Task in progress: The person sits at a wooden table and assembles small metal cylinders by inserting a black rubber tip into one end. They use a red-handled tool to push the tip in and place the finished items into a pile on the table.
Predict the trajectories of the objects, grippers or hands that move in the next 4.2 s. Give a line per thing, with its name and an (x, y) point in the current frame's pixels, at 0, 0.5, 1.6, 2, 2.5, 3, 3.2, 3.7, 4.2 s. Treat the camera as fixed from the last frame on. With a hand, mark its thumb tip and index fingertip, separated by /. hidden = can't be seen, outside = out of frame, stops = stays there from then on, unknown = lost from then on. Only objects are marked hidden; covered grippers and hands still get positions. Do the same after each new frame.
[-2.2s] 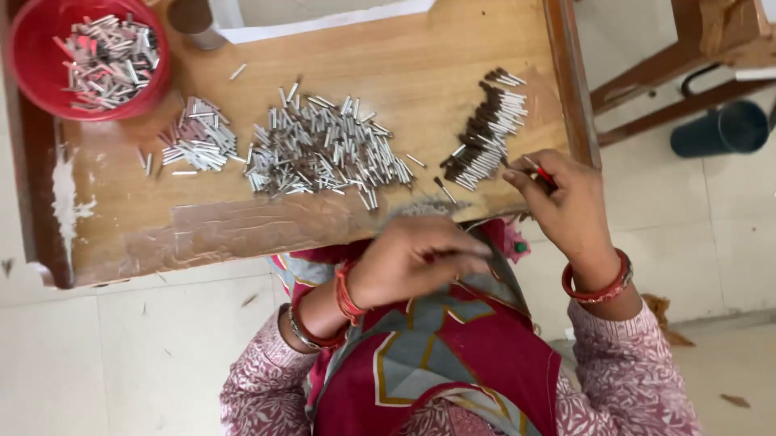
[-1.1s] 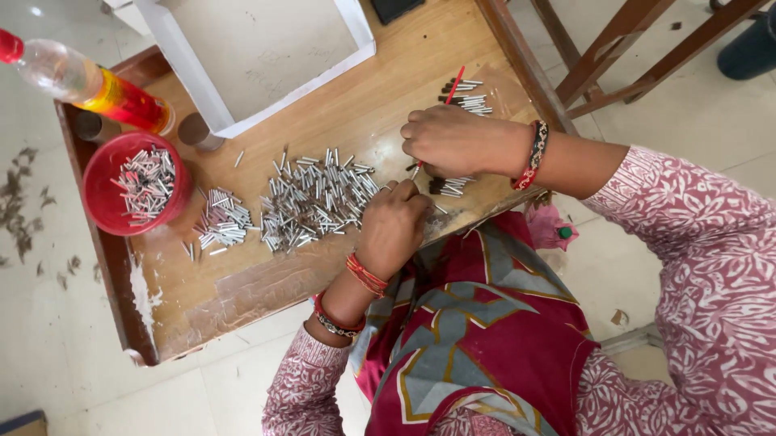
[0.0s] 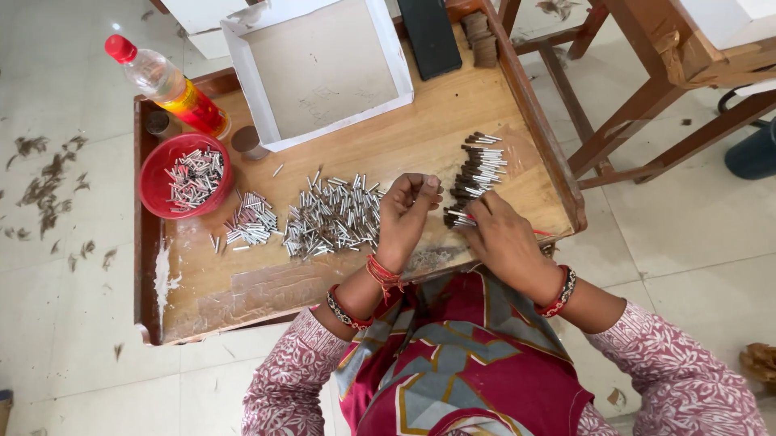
red-handled tool: (524, 231) (527, 184) (548, 216) stops
bunch of dark-tipped metal cylinders: (477, 177) (477, 177) (493, 196) (499, 197) (485, 209) (486, 201) (487, 201) (481, 201) (479, 186)
left hand: (433, 183)/(435, 185) (421, 163)/(430, 154) (468, 150)/(474, 141) (504, 153)/(501, 150) (495, 188)/(495, 183) (462, 181)/(464, 165) (466, 190)/(465, 168) (465, 173)/(469, 157) (453, 190)/(455, 171)
right hand: (461, 232)/(472, 218) (523, 189)/(533, 153) (529, 190)/(527, 163) (479, 266)/(485, 250) (476, 259)/(479, 249) (528, 220)/(526, 185) (524, 212)/(520, 178) (487, 192)/(504, 166) (483, 235)/(489, 167)

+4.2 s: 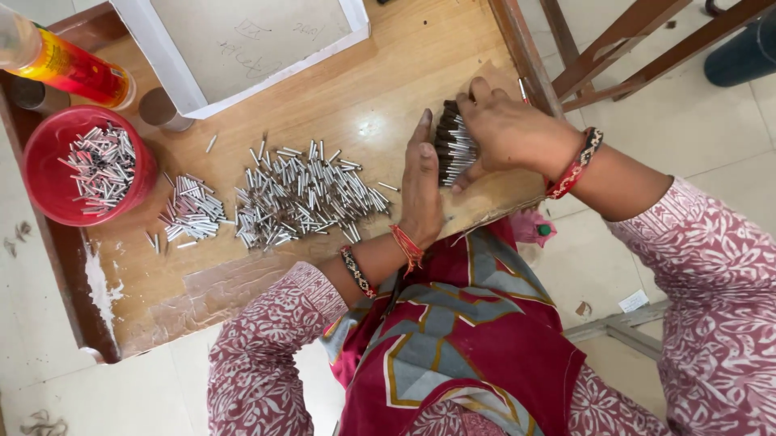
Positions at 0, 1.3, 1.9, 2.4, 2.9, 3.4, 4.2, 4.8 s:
bunch of dark-tipped metal cylinders: (455, 145) (457, 116) (462, 109) (456, 118) (456, 115) (427, 206) (439, 228) (440, 233)
left hand: (423, 147)/(425, 116) (380, 172)/(413, 160) (386, 182)/(416, 179) (388, 181)/(412, 179) (371, 183)/(400, 173) (374, 191)/(406, 165) (445, 260)/(450, 188) (433, 253)/(457, 194)
right hand: (463, 191)/(466, 105) (474, 125)/(476, 119) (482, 117)/(482, 109) (474, 125)/(474, 120) (466, 154)/(467, 130) (409, 231)/(401, 217) (418, 241)/(405, 217) (420, 238)/(410, 206)

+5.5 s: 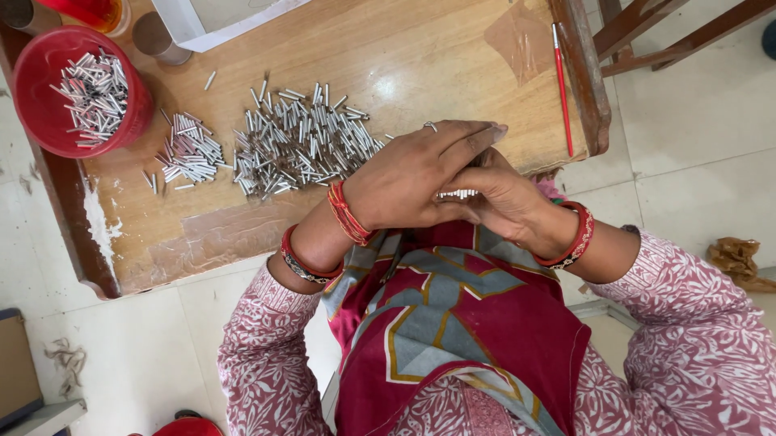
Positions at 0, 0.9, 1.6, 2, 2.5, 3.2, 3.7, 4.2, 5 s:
bunch of dark-tipped metal cylinders: (466, 177) (457, 169) (414, 154) (335, 175) (331, 174) (317, 174) (320, 184) (318, 182) (316, 177)
left hand: (460, 208)/(497, 129) (469, 173)/(482, 140) (210, 322)/(198, 317) (318, 281)/(292, 275) (359, 211)/(338, 206) (299, 252)/(273, 250) (355, 217)/(339, 210) (341, 220)/(330, 216) (330, 212)/(307, 205)
right hand: (446, 182)/(434, 131) (435, 191)/(428, 166) (397, 156)/(401, 157) (321, 174)/(327, 172) (323, 177)/(321, 175) (308, 172)/(310, 175) (313, 188)/(304, 189) (307, 181)/(304, 180) (306, 172)/(301, 173)

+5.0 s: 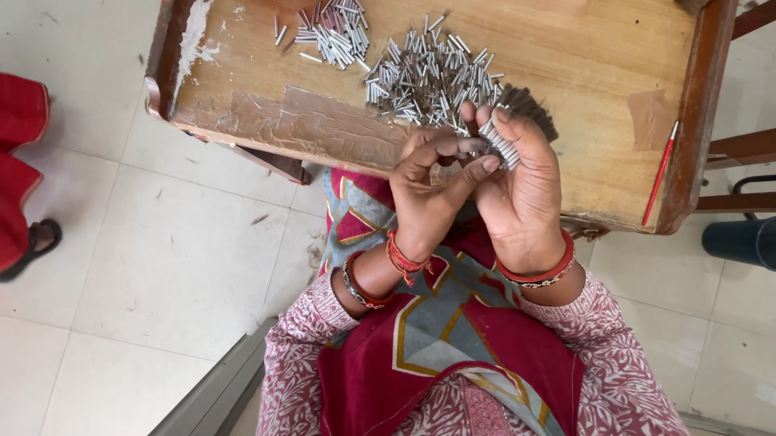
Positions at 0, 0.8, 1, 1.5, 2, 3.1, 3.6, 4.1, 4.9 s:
bunch of dark-tipped metal cylinders: (512, 128) (518, 132) (524, 133) (530, 134) (538, 136) (549, 135) (553, 134) (569, 128) (576, 133)
left hand: (489, 165)/(476, 146) (492, 148)/(479, 136) (469, 141)/(463, 141) (498, 151)/(486, 140) (509, 170)/(500, 158) (521, 172)/(515, 171) (535, 171)/(520, 146) (519, 159)/(506, 136) (525, 169)/(518, 145)
right hand: (506, 119)/(499, 116) (513, 121)/(504, 118) (521, 117)/(513, 119) (529, 121)/(521, 118) (538, 123)/(532, 121) (544, 125)/(530, 125) (555, 119)/(546, 120) (578, 109)/(571, 113) (587, 116)/(573, 120)

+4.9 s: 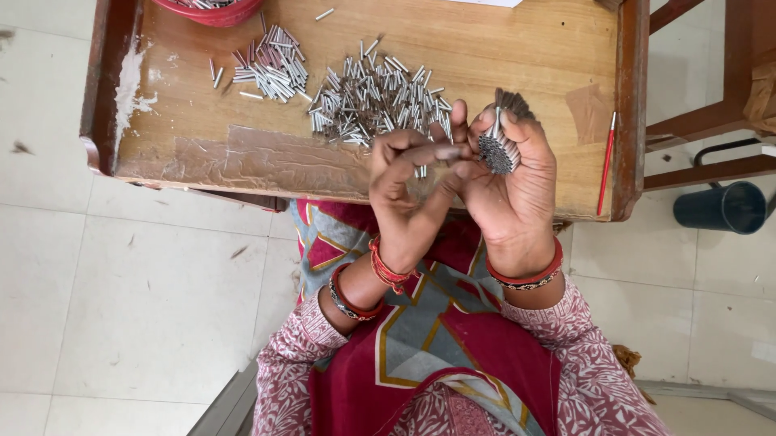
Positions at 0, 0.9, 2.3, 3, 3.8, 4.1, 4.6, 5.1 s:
bunch of dark-tipped metal cylinders: (503, 132) (506, 134) (517, 129) (518, 141) (528, 151) (523, 146) (614, 149) outside
left hand: (464, 172)/(452, 152) (490, 178)/(478, 160) (414, 138)/(407, 119) (451, 173)/(449, 161) (422, 166)/(416, 149) (475, 177)/(469, 166) (387, 25)/outside outside
right hand: (510, 116)/(498, 120) (502, 122)/(494, 126) (520, 115)/(510, 121) (507, 134)/(499, 132) (496, 140)/(490, 141) (488, 136)/(479, 135) (543, 140)/(540, 132) outside

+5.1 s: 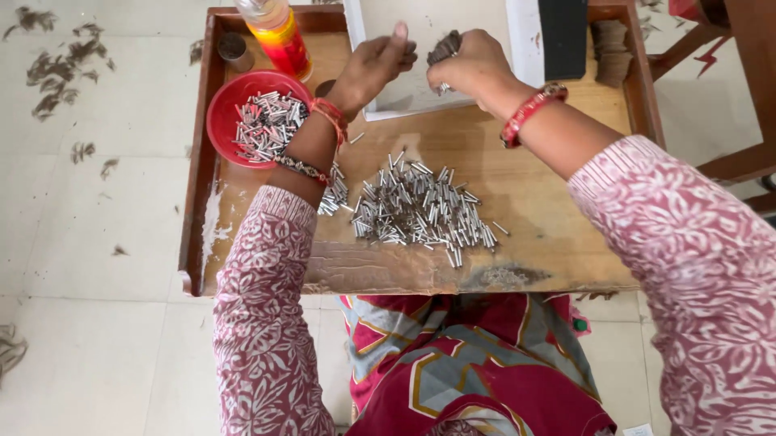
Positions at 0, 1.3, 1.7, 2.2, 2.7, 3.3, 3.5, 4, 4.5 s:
red-handled tool: hidden hidden (588, 254) (566, 233) (504, 252) (507, 232) (520, 259) (521, 268) (517, 277)
bunch of dark-tipped metal cylinders: (446, 61) (387, 134) (387, 134) hidden hidden hidden hidden hidden hidden
small metal cylinder: hidden hidden (278, 194) hidden hidden (475, 249) (466, 242) (475, 247) (469, 248)
left hand: (407, 37)/(408, 56) (385, 43)/(379, 43) (320, 174)/(318, 162) (413, 230)/(415, 217) (474, 256)/(465, 231) (464, 251)/(466, 243) (452, 242)/(454, 234) (464, 249)/(465, 239) (461, 252)/(459, 243)
right hand: (432, 79)/(446, 77) (397, 82)/(423, 79) (580, 216)/(584, 208) (570, 245)/(570, 231) (491, 261)/(499, 249) (515, 234)/(508, 214) (510, 254)/(501, 243) (508, 262)/(503, 253) (505, 266)/(501, 262)

